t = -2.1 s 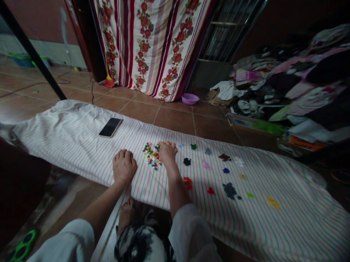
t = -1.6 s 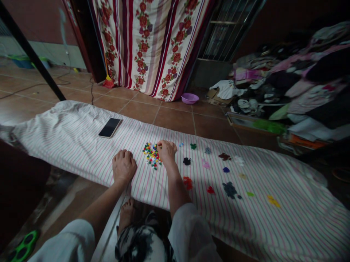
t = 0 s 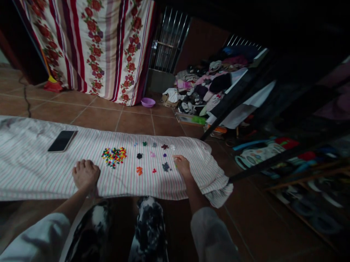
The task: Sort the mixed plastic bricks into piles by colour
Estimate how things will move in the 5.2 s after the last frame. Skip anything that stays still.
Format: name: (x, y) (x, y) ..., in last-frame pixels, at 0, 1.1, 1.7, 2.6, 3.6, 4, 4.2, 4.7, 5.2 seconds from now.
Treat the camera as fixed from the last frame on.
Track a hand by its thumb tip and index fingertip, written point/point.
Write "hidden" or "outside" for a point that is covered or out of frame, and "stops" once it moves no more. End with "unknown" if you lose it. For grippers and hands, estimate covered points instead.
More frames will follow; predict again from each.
small tan plastic brick: hidden hidden hidden hidden (130, 148) (160, 150) (172, 152) (174, 156) (173, 156)
right hand: (176, 160)/(173, 157) (178, 160)/(174, 156) (135, 152)/(131, 152) (121, 150)/(119, 152) (130, 152)/(129, 153) (159, 152)/(159, 151) (172, 155)/(171, 155) (177, 160)/(175, 159) (173, 159)/(175, 155)

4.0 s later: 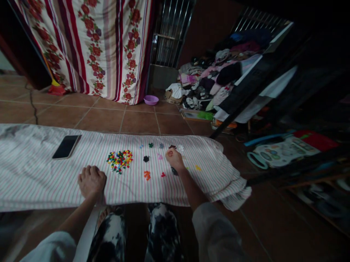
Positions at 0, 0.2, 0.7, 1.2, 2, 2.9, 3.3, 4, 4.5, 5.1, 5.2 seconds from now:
small tan plastic brick: (167, 152) (180, 155) (183, 158) (181, 158) (180, 156) hidden hidden hidden hidden hidden hidden
small tan plastic brick: hidden hidden hidden hidden hidden hidden hidden (121, 149) (122, 149) (162, 149) (171, 150)
right hand: (167, 155)/(166, 154) (181, 158)/(180, 158) (186, 162)/(184, 161) (182, 162)/(184, 157) (180, 158)/(180, 156) (133, 154)/(130, 155) (124, 152)/(121, 153) (122, 150)/(121, 152) (123, 152)/(121, 153) (163, 152)/(160, 151) (173, 153)/(170, 151)

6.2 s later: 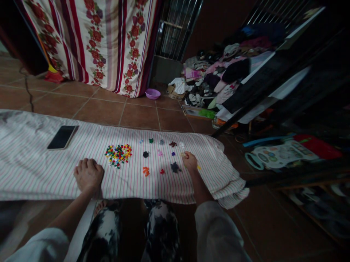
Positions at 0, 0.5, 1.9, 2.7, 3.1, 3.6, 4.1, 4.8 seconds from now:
right hand: (186, 157)/(184, 153) (181, 156)/(180, 152) (183, 157)/(182, 153) (158, 153)/(154, 150) (122, 160)/(118, 161) (119, 155)/(118, 157) (118, 156)/(117, 156) (131, 149)/(129, 147)

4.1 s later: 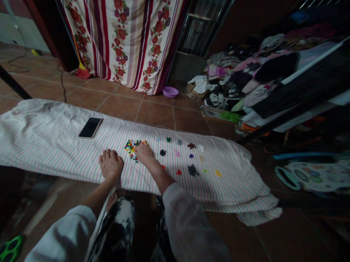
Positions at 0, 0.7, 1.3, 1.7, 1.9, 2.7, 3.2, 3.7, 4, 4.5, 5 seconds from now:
small light blue plastic brick: hidden (148, 141) (163, 136) (160, 138) (159, 140) hidden hidden hidden hidden hidden hidden
small light blue plastic brick: hidden hidden hidden hidden hidden hidden hidden hidden (140, 145) (152, 140) (162, 137)
right hand: (137, 151)/(136, 151) (149, 146)/(147, 143) (165, 139)/(161, 137) (163, 141)/(159, 139) (161, 141)/(158, 138) (161, 141)/(158, 137) (143, 150)/(141, 152) (141, 150)/(141, 150) (141, 150)/(139, 149) (153, 144)/(150, 143) (164, 138)/(161, 137)

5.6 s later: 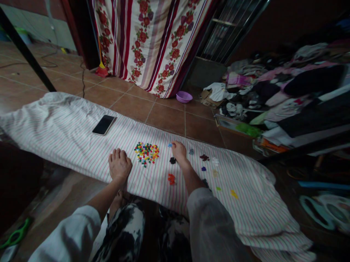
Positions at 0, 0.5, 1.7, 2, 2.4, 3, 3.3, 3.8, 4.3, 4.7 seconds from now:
small light blue plastic brick: hidden hidden hidden hidden (146, 152) (175, 144) (171, 144) (171, 145) hidden hidden
right hand: (174, 145)/(171, 143) (152, 156)/(148, 156) (144, 159)/(143, 159) (143, 159)/(142, 160) (147, 156)/(145, 154) (176, 146)/(171, 143) (175, 145)/(169, 142) (169, 147)/(167, 142) stops

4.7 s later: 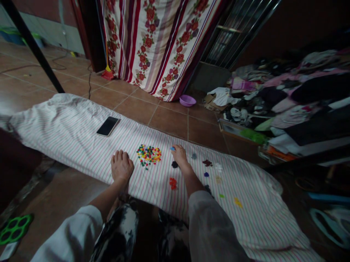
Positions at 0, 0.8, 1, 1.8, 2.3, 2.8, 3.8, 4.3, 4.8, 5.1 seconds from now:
small light blue plastic brick: hidden hidden (148, 147) (151, 145) (174, 145) (172, 146) hidden hidden hidden hidden
right hand: (173, 151)/(171, 148) (149, 147)/(146, 148) (150, 147)/(148, 148) (152, 147)/(150, 146) (176, 146)/(172, 144) (173, 147)/(170, 145) (145, 156)/(142, 155) (144, 155)/(141, 152) (142, 152)/(140, 149) (142, 151)/(140, 151)

